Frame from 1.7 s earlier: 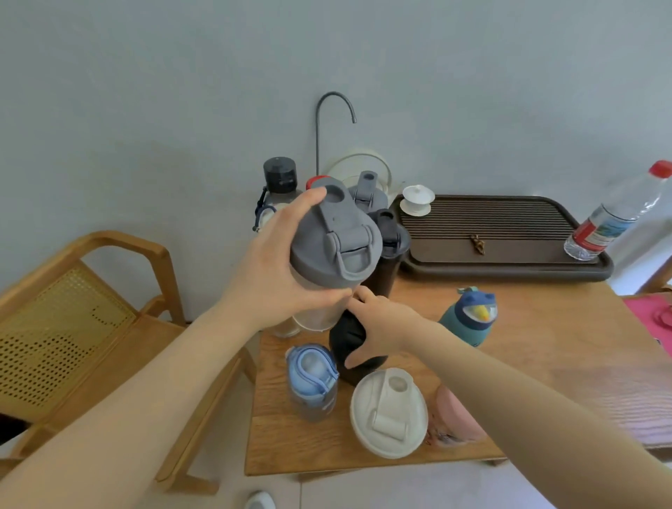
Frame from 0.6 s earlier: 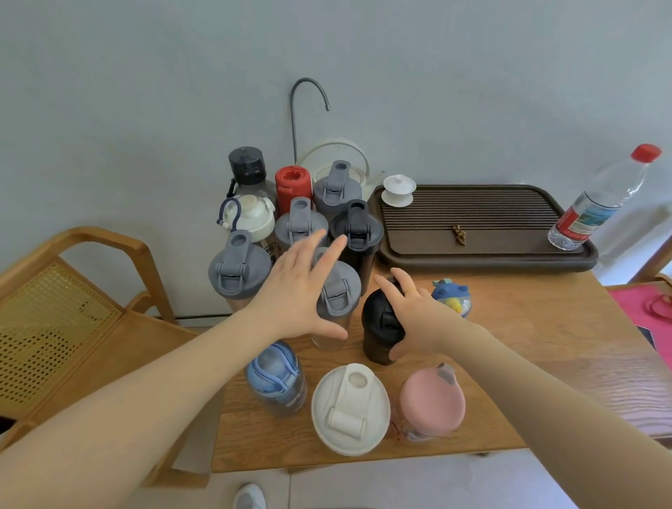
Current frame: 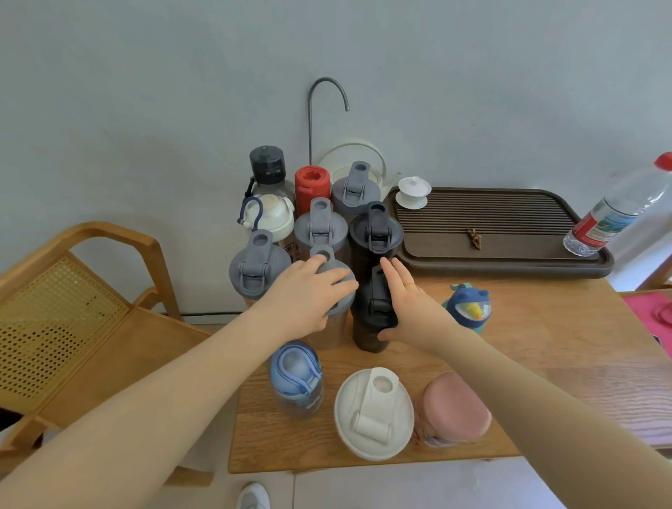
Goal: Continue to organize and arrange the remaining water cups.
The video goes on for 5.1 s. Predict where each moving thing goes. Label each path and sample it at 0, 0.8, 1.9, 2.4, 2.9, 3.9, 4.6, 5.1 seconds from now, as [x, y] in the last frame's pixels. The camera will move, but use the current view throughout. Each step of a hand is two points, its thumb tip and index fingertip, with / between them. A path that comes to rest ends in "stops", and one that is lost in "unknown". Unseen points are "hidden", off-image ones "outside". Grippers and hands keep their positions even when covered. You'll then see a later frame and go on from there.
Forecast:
small black shaker bottle: [374, 312] [375, 298] stops
clear bottle with light blue lid: [296, 378] [296, 378] [296, 373] [263, 352] [255, 349] [306, 350] [314, 352] [318, 355]
shaker cup with white lid: [374, 414] [374, 414] [358, 403] [324, 379] [308, 374] [360, 390] stops
teal bottle with dark blue lid: [467, 309] [467, 309] [467, 309] [467, 309] [467, 309] [455, 330] [475, 304] [475, 304]
pink-lidded bottle: [453, 411] [453, 411] [453, 411] [453, 411] [453, 411] [453, 411] [438, 419] [473, 368]
left hand: [326, 303]/[357, 271] [380, 352]/[398, 310] [301, 390]/[301, 326] [271, 364]/[264, 305] [264, 363]/[251, 309] [322, 367]/[303, 321] [333, 374]/[311, 318] [332, 375]/[321, 318]
right hand: [378, 335]/[381, 255] [433, 307]/[454, 266] [358, 438]/[340, 368] [313, 423]/[307, 344] [291, 410]/[317, 330] [452, 323]/[459, 285] [428, 447]/[419, 358] [463, 359]/[497, 311]

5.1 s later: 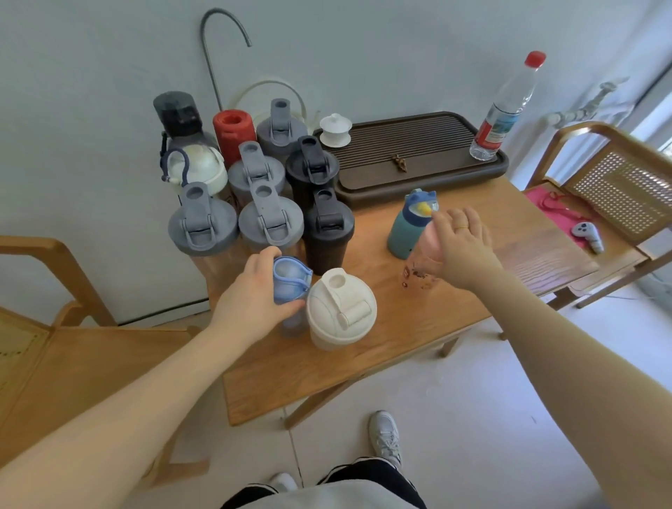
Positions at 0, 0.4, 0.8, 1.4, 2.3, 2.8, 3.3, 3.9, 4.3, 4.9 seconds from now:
small black shaker bottle: [328, 233] [328, 233] [328, 233] [328, 233] [328, 233] [328, 233] [328, 233] [338, 221] [344, 228] [354, 283]
clear bottle with light blue lid: [291, 289] [290, 287] [341, 220] [389, 165] [360, 188] [360, 180] stops
shaker cup with white lid: [340, 312] [336, 311] [388, 251] [388, 252] [379, 244] [373, 224] [388, 215] [388, 217] [387, 219] [342, 233]
pink-lidded bottle: [425, 260] [459, 218] stops
left hand: [309, 301]/[284, 254] [309, 299]/[283, 255] [359, 222]/[334, 174] [399, 169]/[381, 132] [359, 189]/[364, 150] [328, 160]/[320, 132] [390, 237]/[371, 199] [342, 218]/[328, 190] [346, 216]/[343, 203] [350, 268]/[348, 233]
right hand: [415, 258]/[434, 211] [340, 346]/[317, 264] [391, 278]/[381, 199] [391, 269]/[374, 212] [379, 262]/[365, 201] [373, 239]/[366, 181] [365, 177]/[350, 150] [352, 174]/[349, 149] [393, 231]/[371, 192] [337, 244]/[322, 199]

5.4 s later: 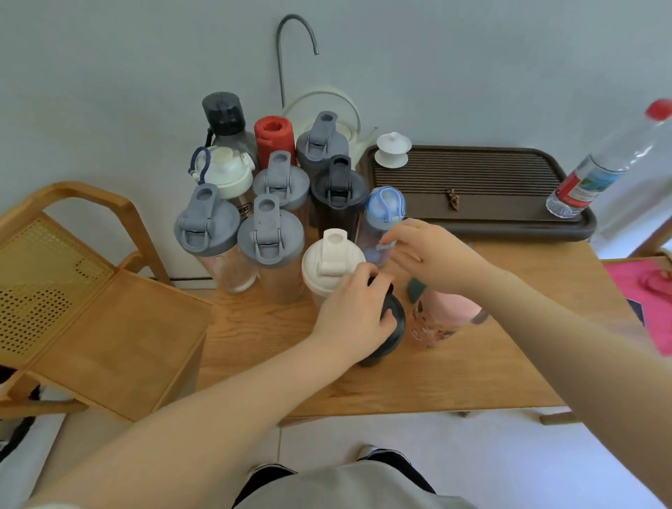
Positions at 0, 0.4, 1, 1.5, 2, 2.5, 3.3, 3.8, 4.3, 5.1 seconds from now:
small black shaker bottle: [382, 325] [384, 313] [382, 278] [399, 260] stops
shaker cup with white lid: [332, 269] [344, 259] [340, 255] [323, 257] stops
teal bottle with dark blue lid: [418, 288] [418, 288] [418, 288] [418, 288] [463, 254] [502, 271] [438, 275] [438, 265] stops
pink-lidded bottle: [444, 315] [444, 315] [444, 315] [444, 315] [467, 300] [463, 227] [456, 213] [447, 215] [435, 218] [429, 215]
left hand: [389, 306]/[391, 278] [348, 282]/[354, 250] [326, 263]/[340, 232] [388, 298]/[394, 251] [456, 321]/[479, 271] [455, 237]/[467, 197] [430, 220]/[439, 206] [407, 294]/[399, 217] [410, 278]/[403, 213] [406, 282]/[404, 210]
right hand: [390, 252]/[379, 242] [381, 331]/[375, 259] [397, 294]/[368, 246] [455, 234]/[435, 213] [449, 272]/[438, 238] [487, 275]/[486, 228] [427, 286]/[441, 244] [445, 223]/[464, 198] [426, 228]/[447, 200] [411, 216]/[419, 181]

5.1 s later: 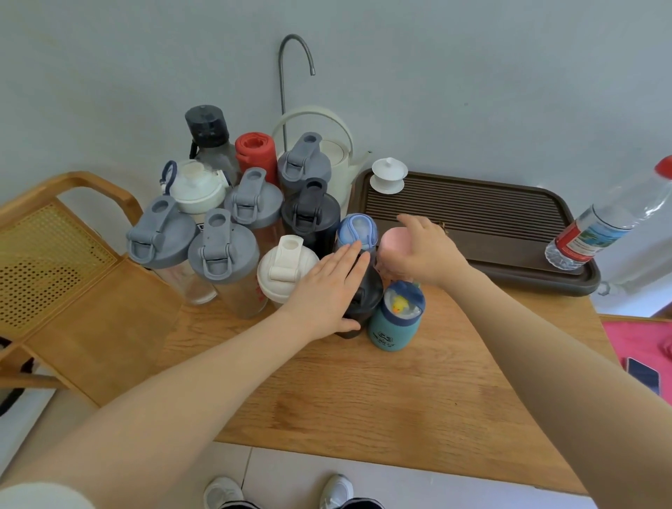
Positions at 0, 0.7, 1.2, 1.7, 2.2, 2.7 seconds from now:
left hand: [363, 319]/[368, 244] [291, 299]/[275, 230] [156, 277]/[170, 199] [121, 172]/[142, 158] [144, 165]/[169, 184] [146, 233]/[170, 180]
right hand: [380, 250]/[397, 213] [328, 230]/[345, 202] [196, 280]/[196, 202] [174, 186]/[210, 168] [183, 172]/[203, 177] [178, 163]/[189, 153]

